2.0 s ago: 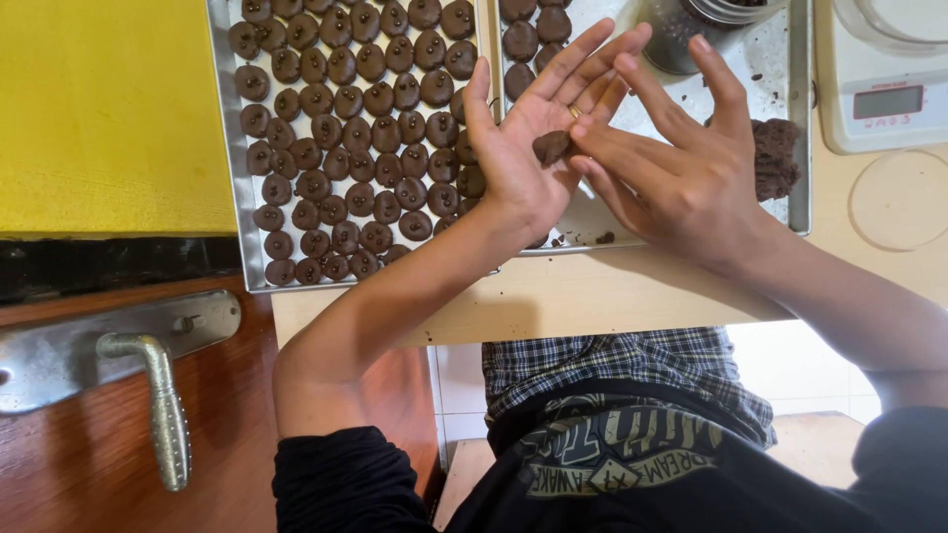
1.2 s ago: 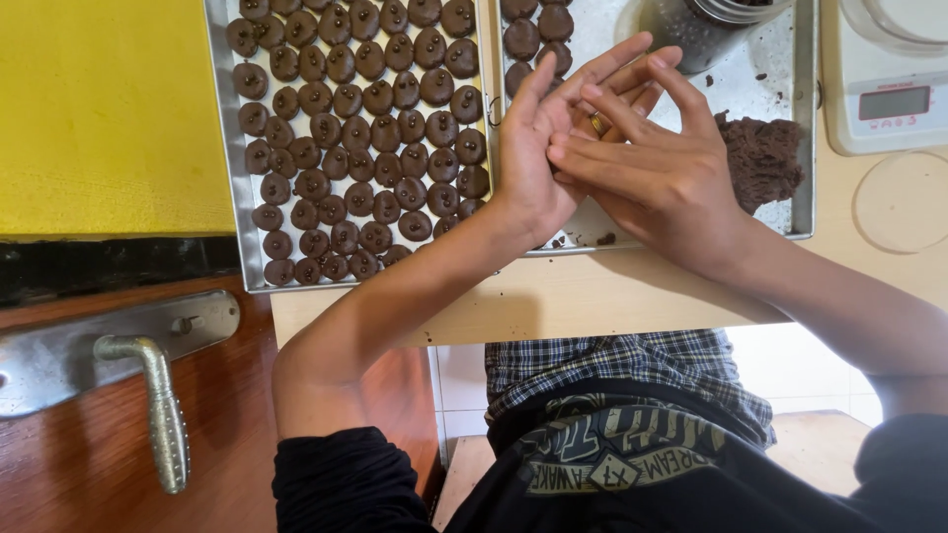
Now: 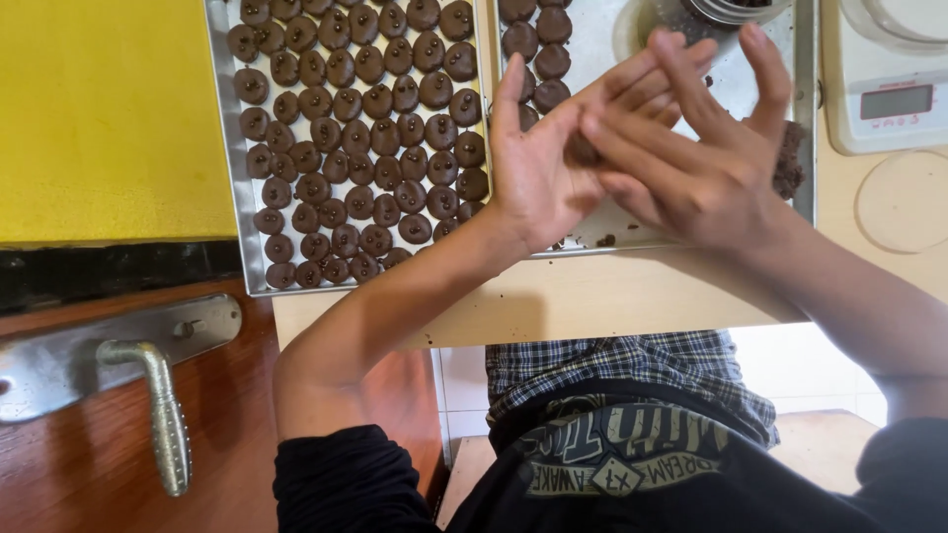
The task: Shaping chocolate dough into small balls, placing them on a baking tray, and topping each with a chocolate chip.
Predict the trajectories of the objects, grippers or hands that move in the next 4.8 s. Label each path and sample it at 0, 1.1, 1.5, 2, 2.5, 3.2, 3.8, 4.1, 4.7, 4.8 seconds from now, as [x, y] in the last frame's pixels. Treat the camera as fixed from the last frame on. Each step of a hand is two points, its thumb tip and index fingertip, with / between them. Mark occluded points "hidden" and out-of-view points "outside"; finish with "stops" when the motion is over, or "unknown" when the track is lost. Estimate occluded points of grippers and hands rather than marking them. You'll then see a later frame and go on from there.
small chocolate dough ball: [587, 148] [582, 162] [580, 167] [575, 160] [571, 155] [566, 158] stops
left hand: [517, 51]/[664, 48] [501, 59]/[665, 52] [491, 47]/[666, 36] [512, 52]/[665, 52] [501, 48]/[659, 33] [505, 60]/[625, 54] [593, 45]/[719, 27] [649, 44]/[775, 31] [505, 50]/[627, 38] [503, 44]/[640, 24]
right hand: [607, 184]/[579, 112] [579, 250]/[540, 164] [597, 269]/[555, 205] [585, 226]/[547, 109] [606, 134]/[610, 105] [566, 228]/[542, 101] [513, 257]/[484, 89] [503, 261]/[470, 91] [567, 167]/[550, 113] [567, 172]/[560, 130]

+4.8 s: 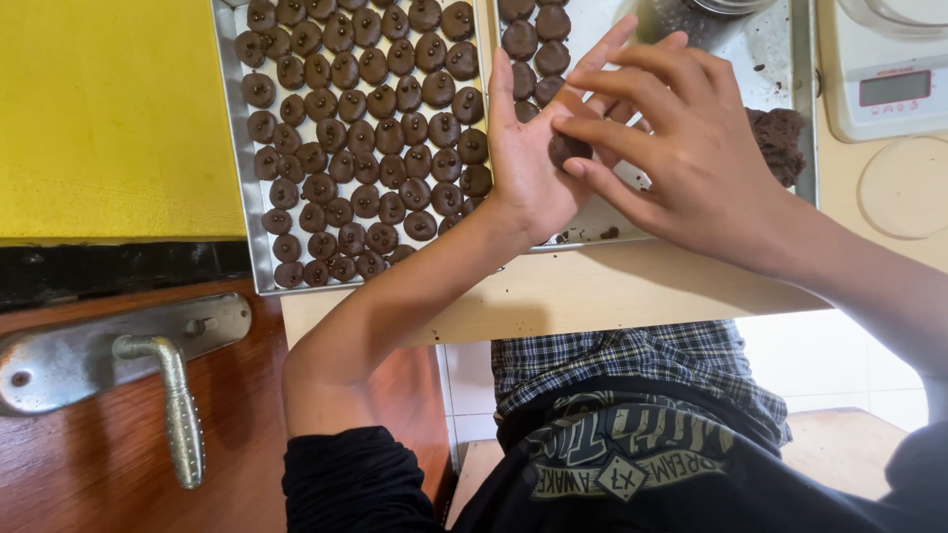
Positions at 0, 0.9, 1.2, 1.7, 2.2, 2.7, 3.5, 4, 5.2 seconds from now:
small chocolate dough ball: [569, 148] [567, 124] [560, 131] [558, 132] [557, 130] [551, 122] stops
left hand: [504, 42]/[637, 19] [634, 292]/[649, 285] [629, 293]/[652, 287] [630, 289]/[656, 283] [627, 287]/[656, 282] [587, 173]/[613, 165] [575, 99]/[605, 112] [572, 93]/[614, 98] [558, 71]/[656, 78]
right hand: [569, 164]/[561, 123] [570, 116]/[559, 97] [567, 142]/[557, 114] [563, 152]/[560, 108] [564, 143]/[564, 108] [694, 134]/[721, 137] [745, 153]/[749, 124] [750, 122]/[757, 133] [599, 140]/[557, 137]

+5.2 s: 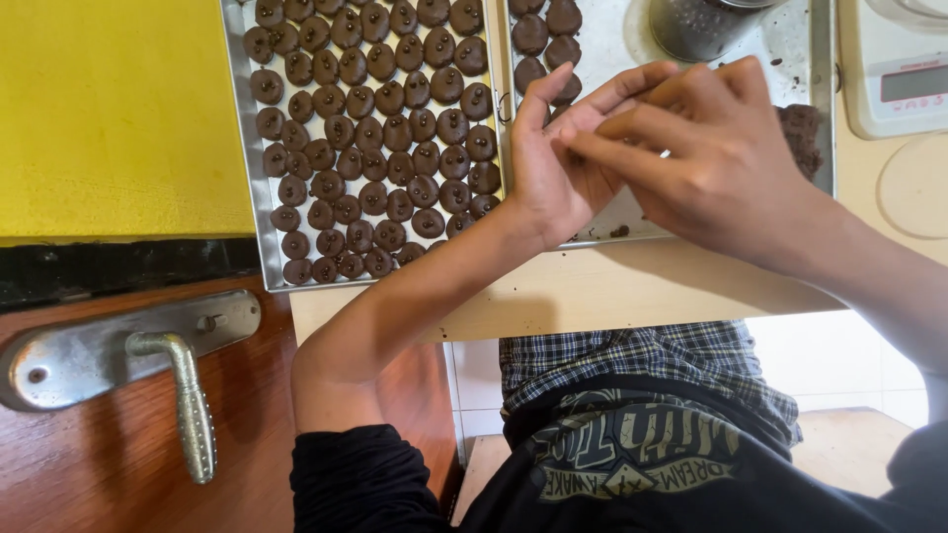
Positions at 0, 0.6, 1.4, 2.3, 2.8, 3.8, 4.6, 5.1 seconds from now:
left hand: [570, 65]/[672, 71] [539, 56]/[636, 66] [538, 54]/[641, 64] [536, 54]/[649, 63] [539, 53]/[648, 62] [543, 55]/[640, 66] [539, 55]/[643, 64] [542, 56]/[632, 65]
right hand: [612, 135]/[569, 132] [730, 143]/[742, 106] [763, 117]/[745, 127] [744, 179]/[724, 135] [735, 165]/[748, 158] [659, 139]/[661, 143] [570, 157]/[572, 141] [574, 160]/[564, 150]

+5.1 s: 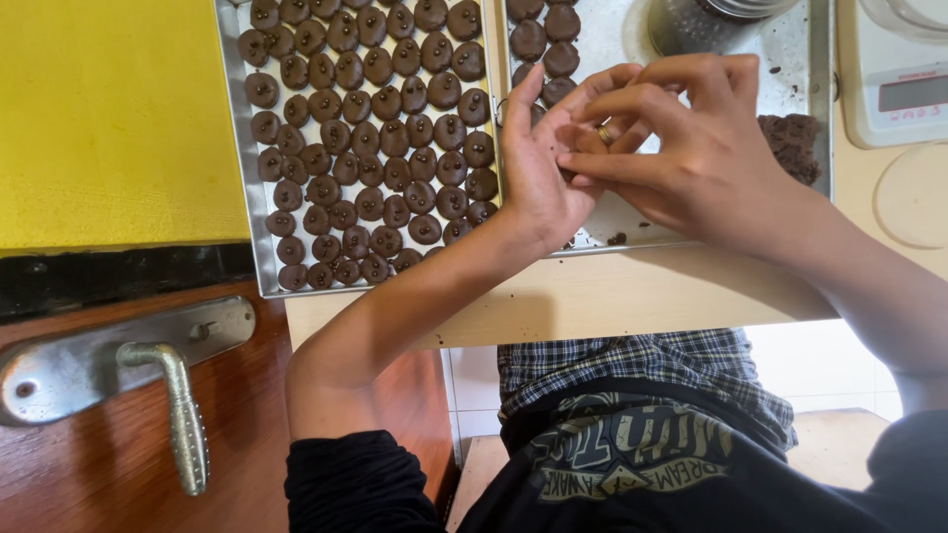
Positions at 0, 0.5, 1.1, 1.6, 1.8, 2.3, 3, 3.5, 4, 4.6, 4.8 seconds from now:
right hand: [572, 170]/[562, 160] [720, 129]/[717, 107] [741, 160]/[742, 131] [764, 149]/[761, 169] [770, 155]/[747, 166] [649, 122]/[658, 102] [571, 191]/[564, 166] [688, 146]/[705, 100] [722, 165]/[718, 130] [735, 153]/[748, 167] [739, 153]/[740, 166]

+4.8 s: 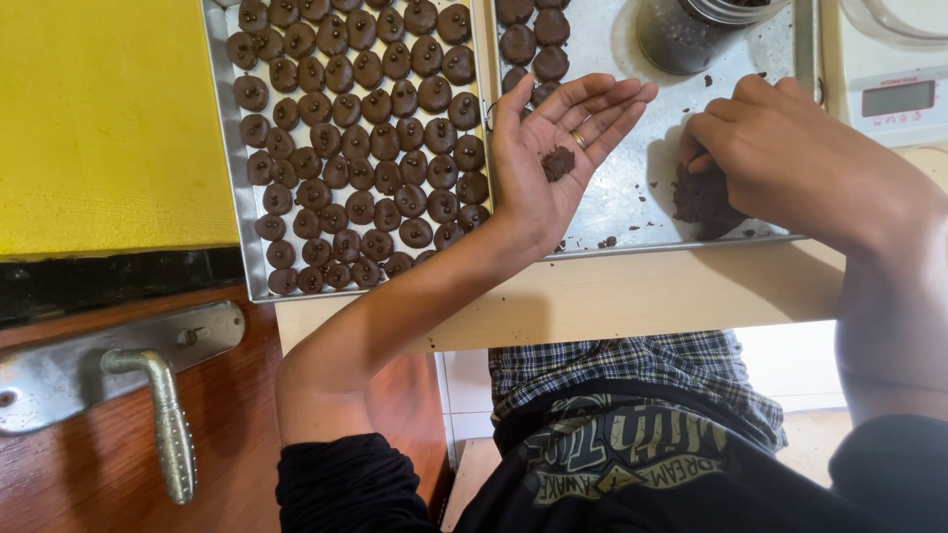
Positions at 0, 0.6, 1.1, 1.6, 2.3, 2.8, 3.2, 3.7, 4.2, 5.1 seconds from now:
small chocolate dough piece: [558, 164] [554, 161] [561, 164] [567, 172] [555, 179] [557, 185] [557, 187] [558, 177] [558, 189] [549, 157]
left hand: [532, 77]/[608, 88] [530, 77]/[604, 79] [549, 79]/[625, 88] [550, 78]/[626, 90] [521, 80]/[619, 92] [517, 76]/[618, 91] [519, 77]/[618, 93] [524, 64]/[622, 82] [536, 74]/[628, 102] [496, 62]/[585, 68]
right hand: [726, 157]/[727, 170] [617, 140]/[610, 116] [571, 182]/[557, 156] [581, 169]/[579, 150] [561, 189]/[557, 162] [561, 175]/[552, 169] [565, 174]/[555, 174] [561, 186]/[560, 165] [572, 208]/[560, 179] [570, 171]/[567, 133]

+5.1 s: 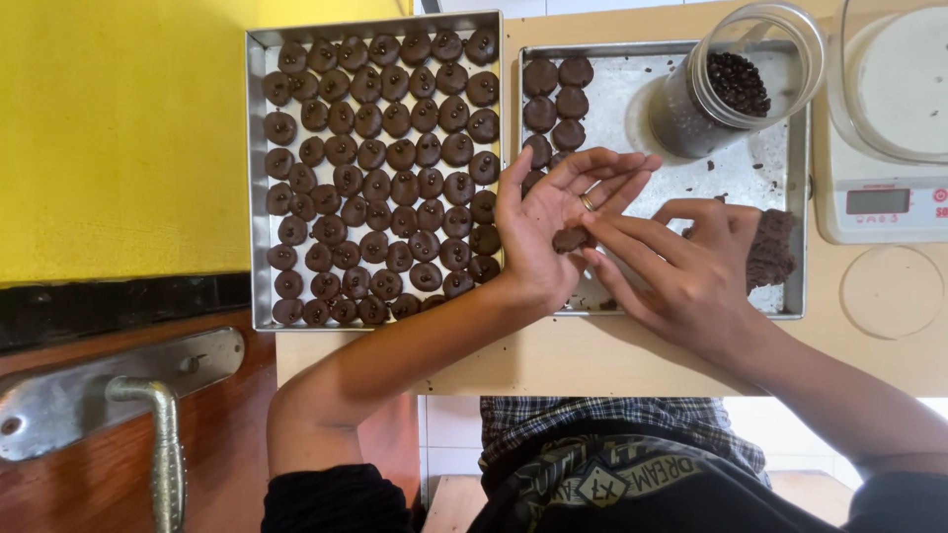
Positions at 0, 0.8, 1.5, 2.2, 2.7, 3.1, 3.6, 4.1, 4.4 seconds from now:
small chocolate dough piece: [570, 238] [560, 247] [572, 261] [573, 236] [583, 240] [591, 242] [582, 228] stops
left hand: [530, 149]/[611, 166] [530, 149]/[609, 163] [525, 148]/[629, 164] [533, 144]/[648, 163] [542, 140]/[653, 161] [535, 136]/[674, 152] [544, 142]/[667, 173] [529, 137]/[679, 148] [522, 134]/[651, 147]
right hand: [588, 252]/[589, 220] [577, 265]/[567, 245] [585, 261]/[570, 248] [572, 247]/[563, 236] [570, 279]/[565, 258] [623, 266]/[593, 238] [582, 259]/[578, 195] [610, 291]/[589, 249] [645, 280]/[652, 148]

